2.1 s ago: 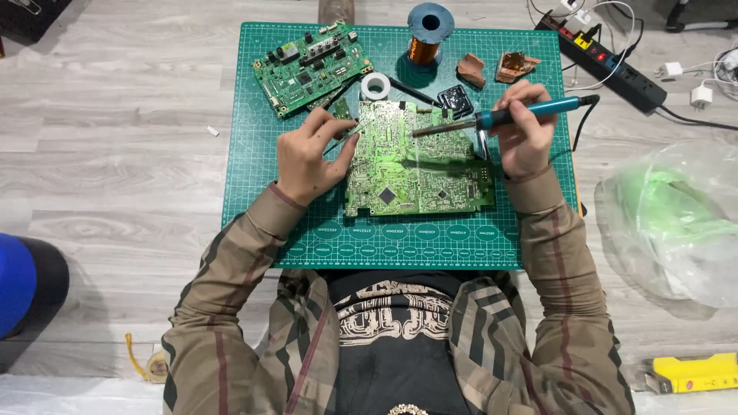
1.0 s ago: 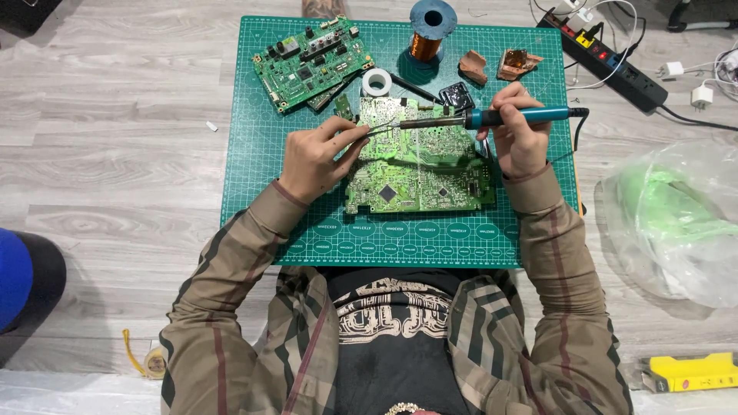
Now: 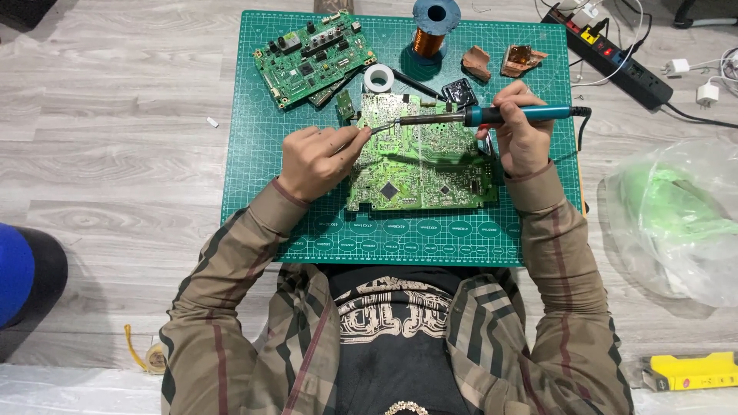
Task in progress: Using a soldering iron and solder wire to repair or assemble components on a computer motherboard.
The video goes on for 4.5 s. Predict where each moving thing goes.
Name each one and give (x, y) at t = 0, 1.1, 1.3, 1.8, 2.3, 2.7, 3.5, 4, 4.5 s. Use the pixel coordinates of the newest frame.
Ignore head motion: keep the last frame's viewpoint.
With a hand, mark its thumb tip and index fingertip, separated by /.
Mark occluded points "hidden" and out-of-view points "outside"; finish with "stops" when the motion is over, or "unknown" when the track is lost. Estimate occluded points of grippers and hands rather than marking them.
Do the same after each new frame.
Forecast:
right hand: (510, 103)/(500, 105) (517, 94)/(510, 105) (513, 97)/(509, 103) (499, 109)/(501, 95) (503, 121)/(504, 96) (510, 117)/(513, 98) (509, 118)/(508, 104) (515, 115)/(515, 104) (518, 114)/(518, 106)

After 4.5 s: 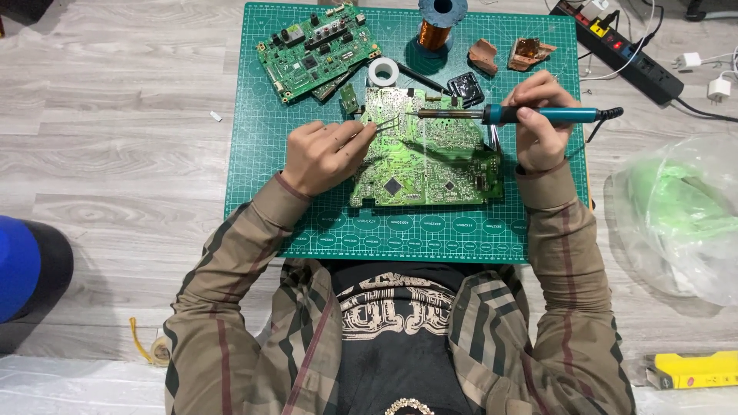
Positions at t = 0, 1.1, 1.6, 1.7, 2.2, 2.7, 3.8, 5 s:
right hand: (523, 111)/(523, 102) (509, 120)/(508, 113) (511, 118)/(510, 110) (514, 116)/(514, 109) (520, 113)/(519, 107) (527, 109)/(527, 103) (529, 101)/(529, 95) (517, 106)/(517, 101)

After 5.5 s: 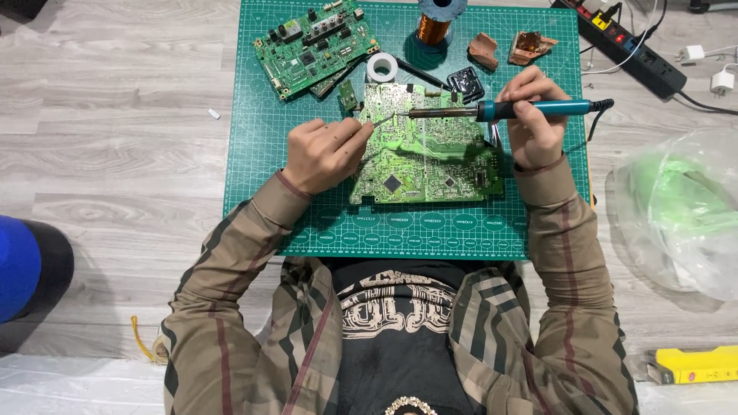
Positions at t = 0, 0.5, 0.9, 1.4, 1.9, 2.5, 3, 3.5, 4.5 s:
metal tweezers: (369, 127) (370, 128) (370, 128) (371, 129) (370, 130) (372, 130) (351, 136) (354, 136) (356, 133)
right hand: (517, 106)/(518, 100) (514, 103)/(514, 98) (520, 103)/(521, 97) (515, 105)/(516, 98) (520, 101)/(520, 96) (518, 100)/(520, 96) (530, 92)/(522, 82) (525, 93)/(517, 91) (524, 96)/(515, 94)

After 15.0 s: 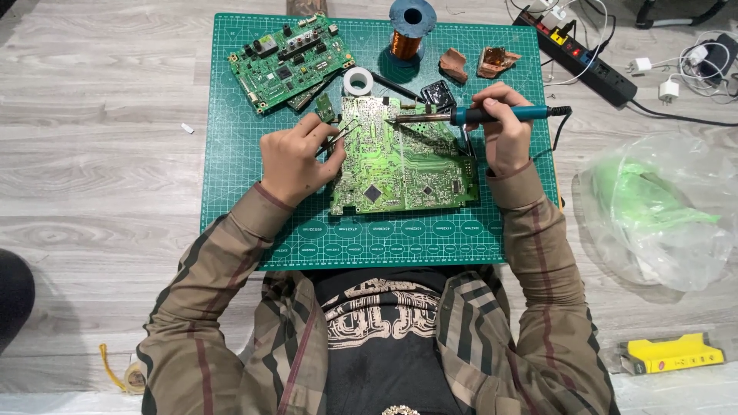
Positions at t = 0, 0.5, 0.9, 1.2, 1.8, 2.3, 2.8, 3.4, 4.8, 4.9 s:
teal soldering iron: (468, 115) (466, 115) (466, 117) (467, 115) (466, 114) (466, 114) (457, 111) stops

